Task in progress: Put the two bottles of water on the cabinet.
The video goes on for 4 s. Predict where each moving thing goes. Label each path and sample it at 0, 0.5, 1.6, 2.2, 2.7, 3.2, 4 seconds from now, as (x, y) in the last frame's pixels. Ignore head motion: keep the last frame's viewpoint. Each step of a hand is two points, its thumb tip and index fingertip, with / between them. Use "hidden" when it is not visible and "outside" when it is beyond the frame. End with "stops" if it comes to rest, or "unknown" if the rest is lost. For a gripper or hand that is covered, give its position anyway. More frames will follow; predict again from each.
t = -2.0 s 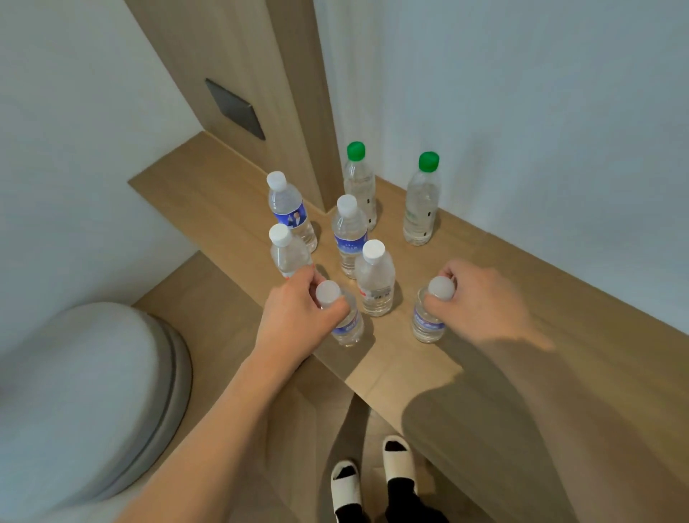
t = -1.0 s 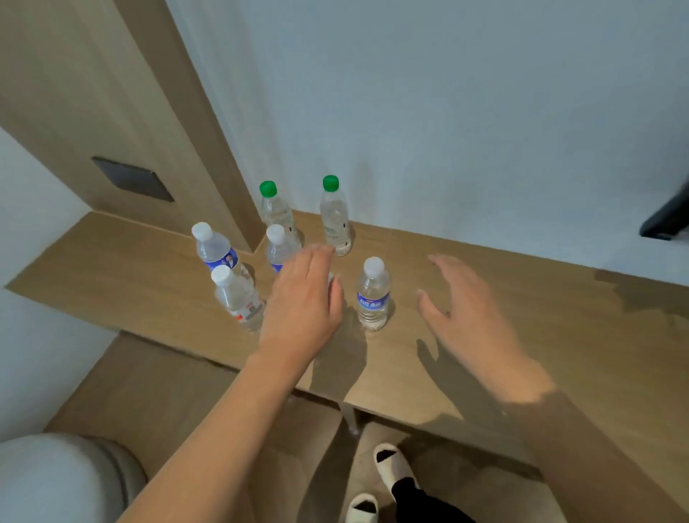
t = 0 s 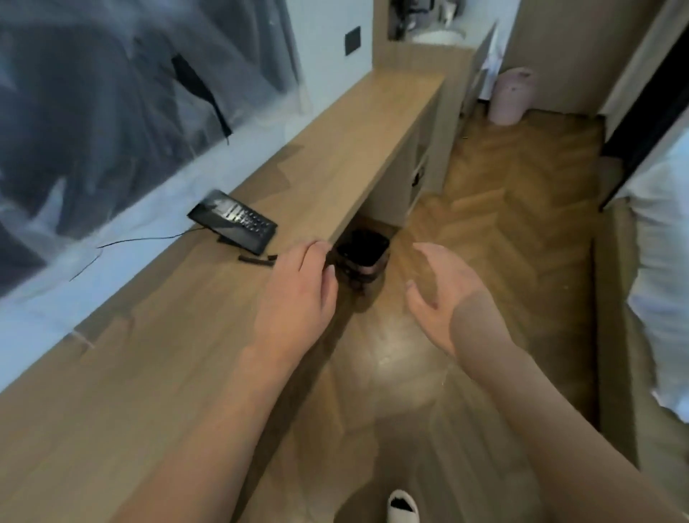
left hand: (329, 269)/(326, 249) (466, 166)/(466, 153) (545, 38)/(547, 30) (549, 8)/(549, 4) outside outside outside
right hand: (408, 284)/(413, 246) (529, 183)/(537, 159) (578, 44)/(586, 32) (577, 11)/(583, 3) outside outside outside

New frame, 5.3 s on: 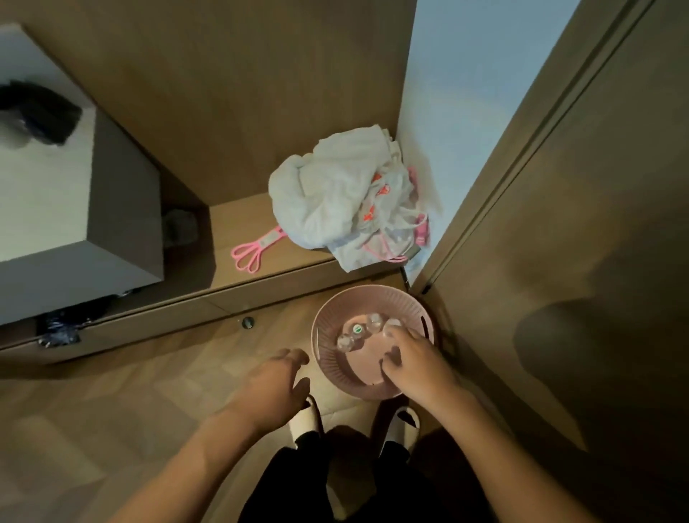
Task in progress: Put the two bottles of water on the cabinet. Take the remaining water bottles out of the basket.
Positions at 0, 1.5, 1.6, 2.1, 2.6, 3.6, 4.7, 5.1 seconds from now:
clear ribbed water bottle with white cap: (346, 342) (344, 342) (339, 336) (220, 303) outside outside outside outside
clear ribbed water bottle with white cap: (392, 328) (385, 351) (385, 345) (313, 307) (24, 366) outside outside outside
left hand: (307, 374)/(309, 356) (345, 342)/(344, 328) (341, 338)/(338, 322) (220, 287)/(201, 280) outside outside outside outside
right hand: (382, 352)/(383, 328) (387, 342)/(389, 333) (384, 339)/(386, 330) (303, 299)/(319, 280) (6, 356)/(20, 330) outside outside outside

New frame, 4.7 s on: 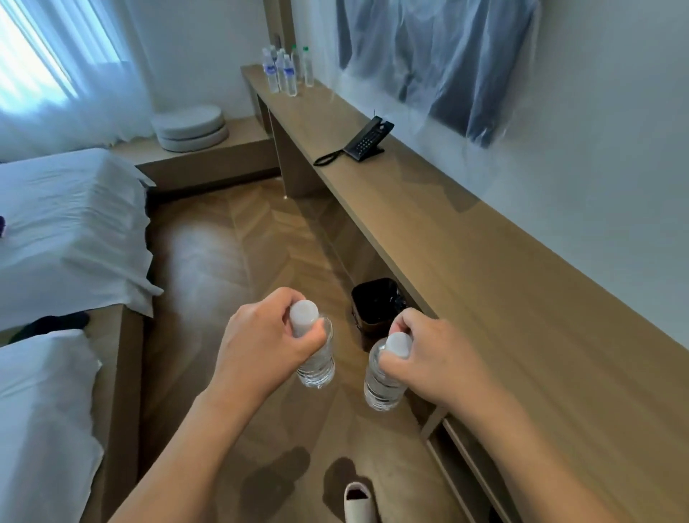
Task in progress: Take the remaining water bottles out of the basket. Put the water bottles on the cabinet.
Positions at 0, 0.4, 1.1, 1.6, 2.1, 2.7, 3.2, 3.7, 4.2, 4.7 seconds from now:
clear ribbed water bottle with white cap: (313, 348) (269, 214) (222, 124) (207, 83) (196, 60) (217, 47) (259, 55) (273, 64) (272, 62) hidden
clear ribbed water bottle with white cap: (388, 373) (318, 224) (252, 130) (235, 90) (220, 71) (239, 60) (274, 62) (280, 64) (278, 63) (273, 56)
left hand: (322, 323)/(305, 318) (272, 195)/(263, 196) (224, 113)/(219, 115) (208, 74)/(204, 75) (198, 54)/(195, 56) (219, 44)/(217, 43) (261, 53)/(260, 52) (276, 60)/(275, 61) (274, 58)/(277, 57) (273, 54)/(277, 51)
right hand: (385, 355)/(395, 343) (316, 210)/(327, 207) (249, 121)/(257, 121) (233, 84)/(240, 82) (220, 68)/(226, 67) (241, 59)/(245, 59) (277, 64)/(280, 63) (285, 64)/(289, 66) (281, 63)/(290, 66) (275, 60)/(284, 57)

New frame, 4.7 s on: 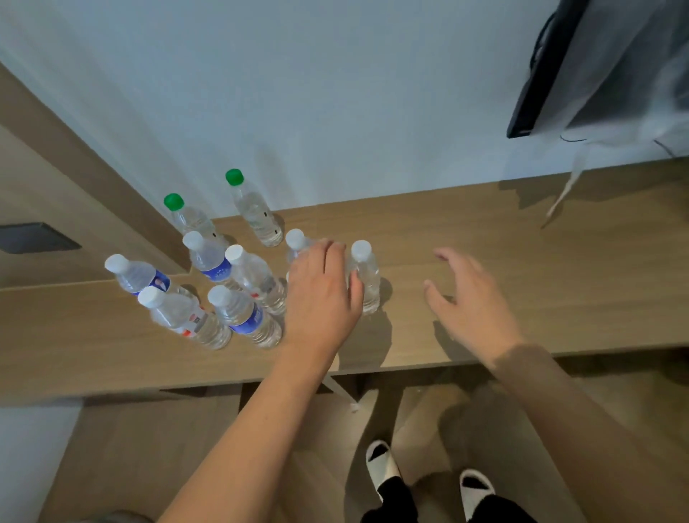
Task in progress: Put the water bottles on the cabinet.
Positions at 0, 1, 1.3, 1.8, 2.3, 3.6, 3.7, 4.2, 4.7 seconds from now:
left hand: (352, 272)/(340, 251) outside outside outside unknown
right hand: (423, 280)/(433, 244) outside unknown

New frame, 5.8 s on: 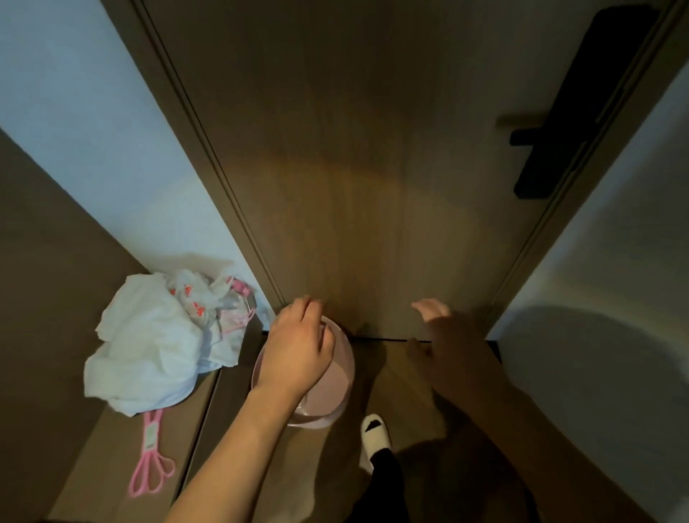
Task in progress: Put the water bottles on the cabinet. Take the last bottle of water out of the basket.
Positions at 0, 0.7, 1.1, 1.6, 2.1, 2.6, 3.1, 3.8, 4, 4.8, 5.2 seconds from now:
water bottle with green-and-white cap: hidden hidden (293, 376) (293, 376) (290, 382) (255, 350) (251, 445) outside hidden hidden hidden
clear round-shouldered water bottle with white cap: hidden hidden (293, 365) (293, 365) (291, 368) (266, 320) (245, 389) outside hidden hidden hidden
left hand: (326, 326)/(322, 306) (300, 236)/(287, 229) (268, 301)/(252, 303) (296, 378)/(283, 380) (291, 379)/(283, 381) (255, 346)/(249, 358) (219, 454)/(225, 471) unknown
right hand: (409, 336)/(411, 301) (335, 231)/(321, 217) (289, 266)/(270, 262) (296, 363)/(283, 361) (293, 366)/(287, 365) (267, 324)/(260, 318) (231, 392)/(218, 392) outside unknown

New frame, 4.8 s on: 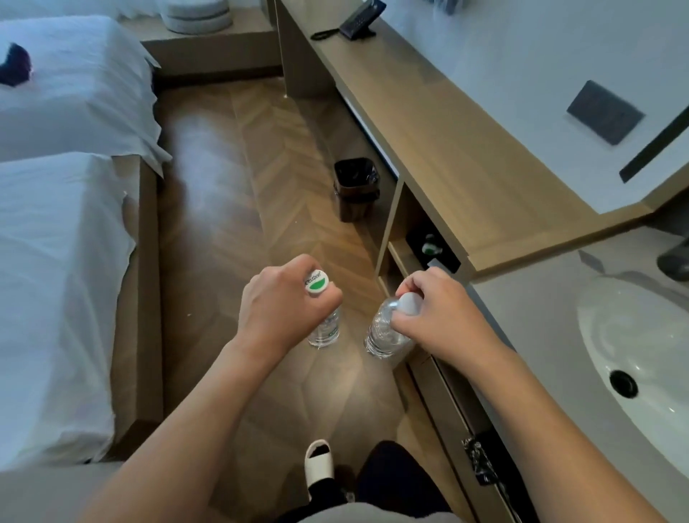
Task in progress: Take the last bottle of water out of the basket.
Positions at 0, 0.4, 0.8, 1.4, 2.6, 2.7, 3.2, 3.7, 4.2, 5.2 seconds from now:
water bottle with green-and-white cap: (322, 316) (296, 194) (277, 126) (236, 55) outside outside outside outside outside outside
clear round-shouldered water bottle with white cap: (390, 327) (345, 203) (318, 130) (270, 60) outside outside outside outside outside outside
left hand: (328, 288)/(312, 288) (296, 172)/(286, 176) (276, 107)/(267, 111) (241, 43)/(233, 43) outside outside outside outside outside outside
right hand: (395, 314)/(399, 301) (347, 193)/(350, 184) (318, 125)/(321, 117) (276, 59)/(278, 52) outside outside outside outside outside outside

